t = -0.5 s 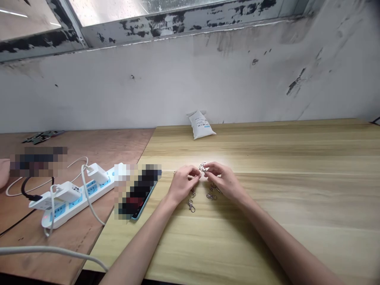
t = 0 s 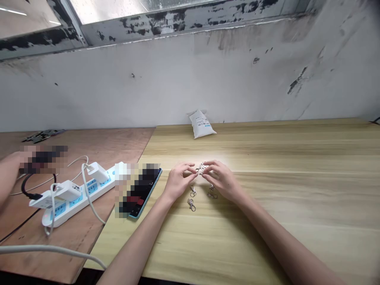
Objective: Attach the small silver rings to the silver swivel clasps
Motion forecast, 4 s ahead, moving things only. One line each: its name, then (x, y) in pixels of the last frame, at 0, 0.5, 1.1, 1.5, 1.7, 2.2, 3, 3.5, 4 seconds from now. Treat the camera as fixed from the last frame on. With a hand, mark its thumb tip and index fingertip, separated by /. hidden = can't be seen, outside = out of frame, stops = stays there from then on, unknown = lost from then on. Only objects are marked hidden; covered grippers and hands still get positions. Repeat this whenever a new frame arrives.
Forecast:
silver swivel clasp: (199, 174) (200, 174) (201, 173) (200, 173) (201, 177) (201, 188) stops
left hand: (197, 174)/(198, 175) (200, 176)/(201, 176) (202, 174)/(201, 171) (200, 174)/(200, 175) (198, 176)/(200, 180) (193, 173)/(194, 170) (173, 168)/(174, 168) (181, 170)/(181, 169) (187, 155)/(188, 157)
right hand: (204, 174)/(204, 176) (206, 173)/(205, 174) (201, 174)/(195, 176) (202, 174)/(200, 180) (202, 177)/(202, 187) (204, 173)/(199, 168) (208, 171)/(207, 176) (208, 172)/(206, 172) (208, 171)/(205, 172)

